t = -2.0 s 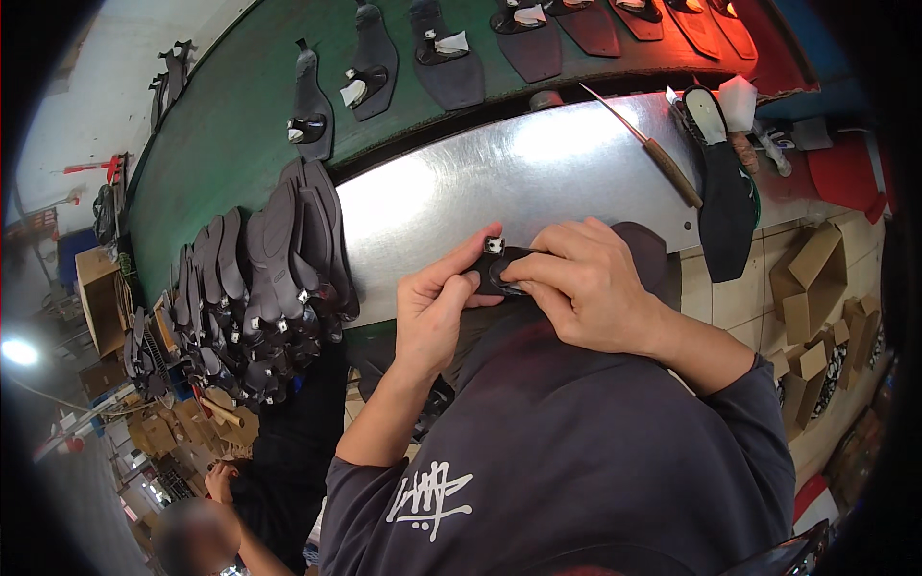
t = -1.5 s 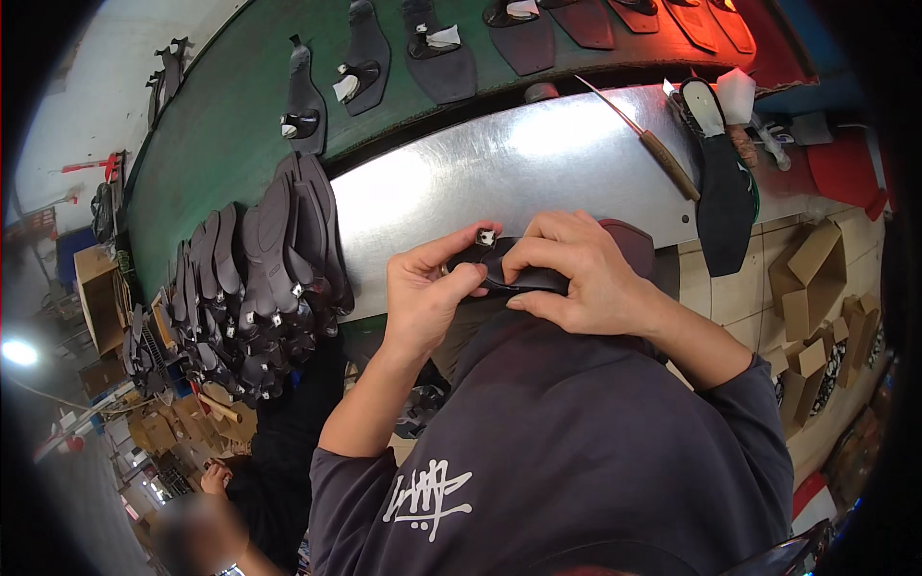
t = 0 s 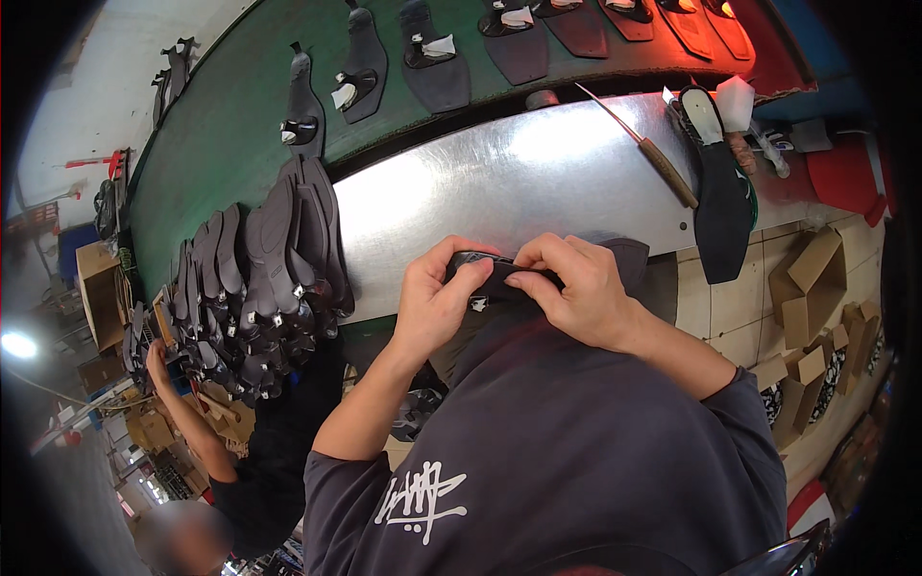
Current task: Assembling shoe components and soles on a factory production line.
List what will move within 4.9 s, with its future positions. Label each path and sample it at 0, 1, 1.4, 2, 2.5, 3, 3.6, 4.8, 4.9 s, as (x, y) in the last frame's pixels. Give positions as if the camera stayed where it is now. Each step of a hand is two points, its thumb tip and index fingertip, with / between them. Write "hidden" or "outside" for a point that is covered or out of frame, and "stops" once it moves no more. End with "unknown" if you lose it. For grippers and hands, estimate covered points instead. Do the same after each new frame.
wooden-handled awl: (648, 150) (638, 141) (502, 279) (500, 290) (502, 277) (498, 265) (497, 269) (631, 134) (628, 122)
black sole with attached heel: (545, 274) (453, 187) (487, 176) (507, 178) (514, 185) (386, 159) (292, 159) hidden hidden
glossy black heel: (298, 131) (298, 131) (298, 131) (298, 131) (298, 131) (298, 131) (298, 131) (269, 130) (243, 124)
left hand: (485, 264)/(493, 257) (411, 254)/(418, 227) (447, 225)/(463, 225) (396, 230)/(453, 225) (352, 272)/(444, 242) (392, 215)/(453, 231) (262, 245)/(299, 228) (275, 129)/(257, 122) (251, 122)/(231, 117)
right hand: (517, 281)/(529, 264) (634, 152)/(636, 122) (521, 287)/(500, 230) (517, 295)/(499, 231) (517, 291)/(511, 280) (514, 282)/(514, 277) (515, 280)/(513, 284) (637, 149)/(633, 111) (619, 149)/(609, 110)

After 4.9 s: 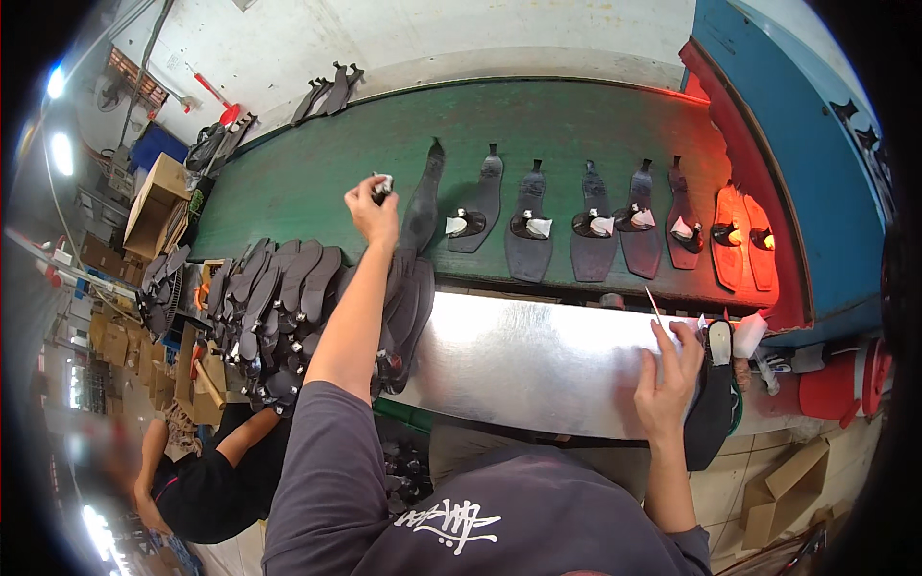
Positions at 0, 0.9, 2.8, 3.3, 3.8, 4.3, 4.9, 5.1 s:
black shoe sole: (422, 204) (536, 227) (572, 423) (565, 431) stops
glossy black heel: (382, 189) (505, 209) (522, 396) (518, 408) (525, 407) (526, 402) stops
left hand: (393, 195)/(381, 179) (503, 223)/(500, 199) (513, 414)/(522, 378) (502, 417)/(520, 391) (512, 415)/(535, 391) (509, 403)/(533, 377) stops
right hand: (652, 356)/(657, 327) (633, 360)/(637, 338) (564, 433)/(562, 401) (557, 435)/(554, 401) (555, 428)/(554, 393) (552, 424)/(547, 414) (543, 435)/(550, 420) (541, 433)/(547, 421)

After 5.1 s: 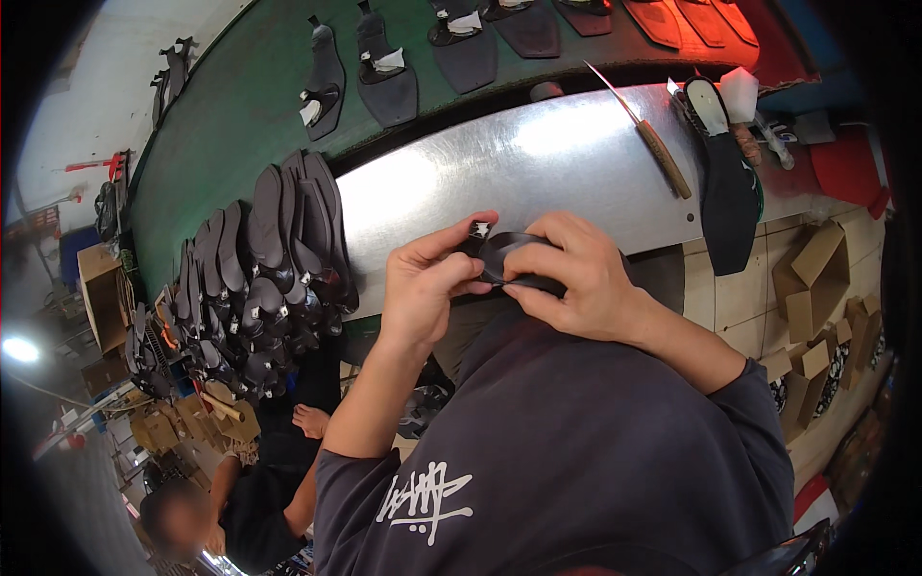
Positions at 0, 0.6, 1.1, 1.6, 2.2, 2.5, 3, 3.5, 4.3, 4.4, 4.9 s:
wooden-handled awl: (645, 131) (645, 131) (645, 131) (645, 131) (520, 258) (517, 259) (506, 278) (491, 283) (469, 315) (492, 256) (630, 109)
black shoe sole: (550, 268) (549, 272) (545, 280) (537, 277) (506, 164) (520, 166) (541, 189) (527, 185) (364, 130) (267, 157) hidden
glossy black heel: (481, 251) (472, 267) (477, 280) (468, 284) (459, 254) (471, 260) (451, 268) (440, 269) (356, 248) (273, 266) hidden
left hand: (471, 260)/(479, 217) (467, 258)/(489, 231) (487, 263)/(496, 259) (484, 279)/(489, 267) (444, 220)/(461, 221) (457, 213)/(472, 218) (370, 236)/(459, 236) (356, 240)/(440, 240) (288, 223)/(330, 209) (223, 260)/(246, 234) (234, 230)/(205, 221)
right hand: (523, 288)/(521, 270) (526, 276)/(536, 254) (517, 283)/(526, 262) (525, 279)/(520, 265) (542, 264)/(515, 225) (529, 260)/(510, 219) (520, 284)/(496, 245) (516, 290)/(508, 282) (484, 314)/(484, 315) (514, 261)/(512, 268) (644, 131)/(633, 104)

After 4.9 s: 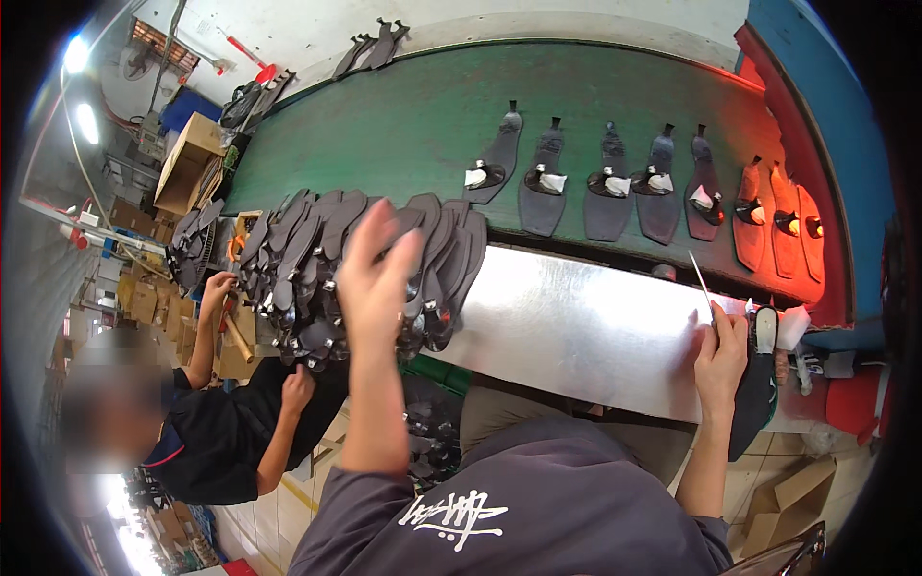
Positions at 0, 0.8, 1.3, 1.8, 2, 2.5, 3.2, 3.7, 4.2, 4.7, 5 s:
wooden-handled awl: (713, 310) (716, 331) stops
black shoe sole: (498, 156) (610, 163) (643, 359) (626, 390) (624, 389) (628, 393) (652, 407) (635, 406) (626, 402) (628, 392) (631, 397)
glossy black heel: (484, 176) (524, 151) (574, 340) (569, 363) (569, 364) (574, 374) (581, 391) (578, 381) (574, 374) (574, 374) (564, 383)
left hand: (412, 235)/(380, 206) (547, 148)/(521, 141) (569, 353)/(579, 317) (559, 377)/(572, 343) (560, 379)/(571, 345) (562, 386)/(575, 350) (558, 400)/(588, 381) (558, 383)/(587, 358) (567, 379)/(587, 354) (564, 367)/(585, 335) (570, 378)/(588, 365)
right hand: (714, 329)/(716, 306) (673, 328)/(689, 305) (634, 400)/(669, 376) (609, 412)/(616, 372) (607, 411)/(614, 373) (609, 409)/(614, 373) (601, 415)/(607, 381) (599, 407)/(598, 395) (585, 417)/(591, 401) (592, 411)/(600, 399) (601, 400)/(615, 381)

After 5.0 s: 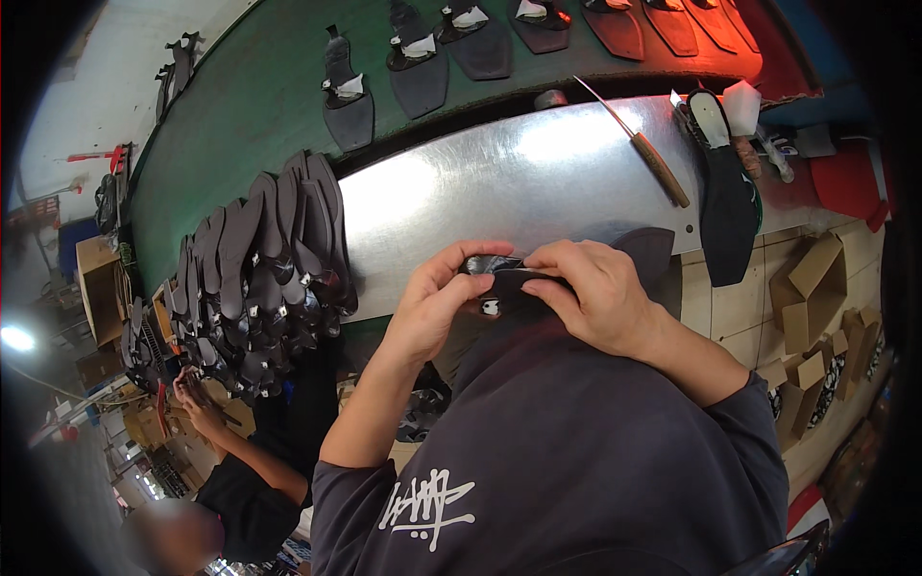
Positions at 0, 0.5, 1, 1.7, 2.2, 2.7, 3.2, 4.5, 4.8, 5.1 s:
wooden-handled awl: (640, 143) (640, 143) (640, 143) (620, 146) (513, 271) (510, 291) (524, 265) (469, 333) (527, 239) (552, 188)
black shoe sole: (562, 276) (562, 284) (554, 287) (478, 177) (511, 169) (522, 179) (533, 180) (383, 170) (294, 194) (231, 261)
glossy black heel: (487, 284) (487, 289) (485, 297) (445, 261) (467, 267) (457, 267) (451, 273) (449, 249) (310, 283) hidden
left hand: (486, 277)/(504, 249) (497, 271)/(505, 268) (495, 279)/(505, 274) (429, 238)/(447, 216) (457, 231)/(476, 232) (408, 229)/(463, 227) (380, 238)/(459, 247) (382, 208)/(434, 226) (280, 235)/(280, 227) (207, 285)/(182, 266)
right hand: (537, 287)/(539, 258) (526, 291)/(531, 267) (527, 283)/(529, 276) (618, 161)/(612, 136) (525, 275)/(505, 234) (519, 302)/(507, 245) (534, 275)/(504, 264) (494, 335)/(492, 332) (541, 247)/(538, 250) (560, 198)/(557, 198)

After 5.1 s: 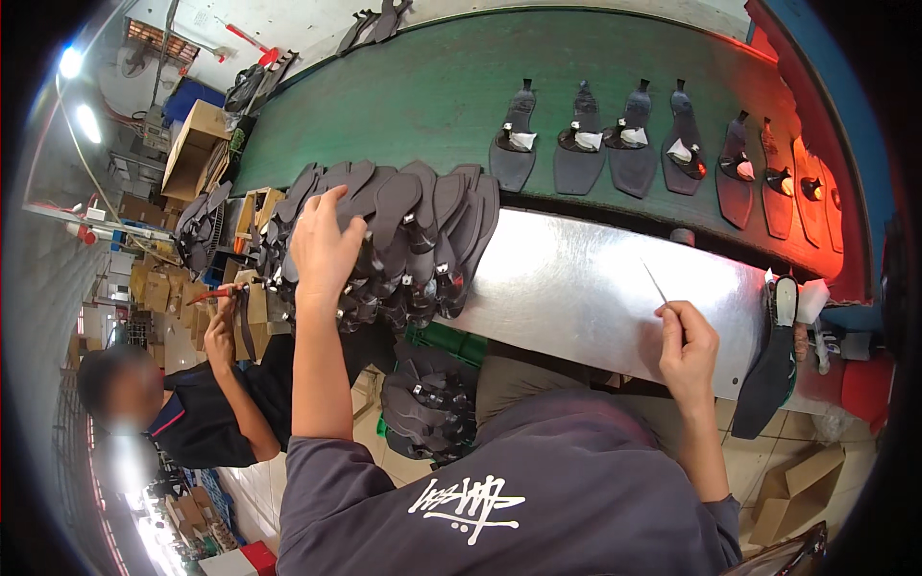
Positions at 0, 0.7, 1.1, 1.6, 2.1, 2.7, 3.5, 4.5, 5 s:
wooden-handled awl: (668, 305) (740, 291) (748, 299) stops
black shoe sole: (514, 141) (528, 146) (579, 134) (682, 329) (656, 365) (655, 351) (643, 364) (645, 376) (657, 382)
glossy black heel: (513, 138) (529, 132) (564, 96) (609, 303) (583, 327) (602, 326) (602, 335) (602, 343) (609, 356)
left hand: (352, 217)/(337, 186) (524, 137)/(522, 118) (563, 107)/(554, 88) (605, 313)/(610, 288) (577, 306)/(596, 309) (594, 333)/(607, 301) (595, 346)/(607, 317) (590, 358)/(608, 327) (583, 362)/(617, 340)
right hand: (667, 316)/(664, 315) (737, 310)/(749, 279) (691, 286)/(692, 271) (673, 336)/(696, 322) (638, 372)/(647, 325) (643, 372)/(663, 322) (639, 378)/(646, 344) (636, 378)/(645, 343) (627, 379)/(636, 345)

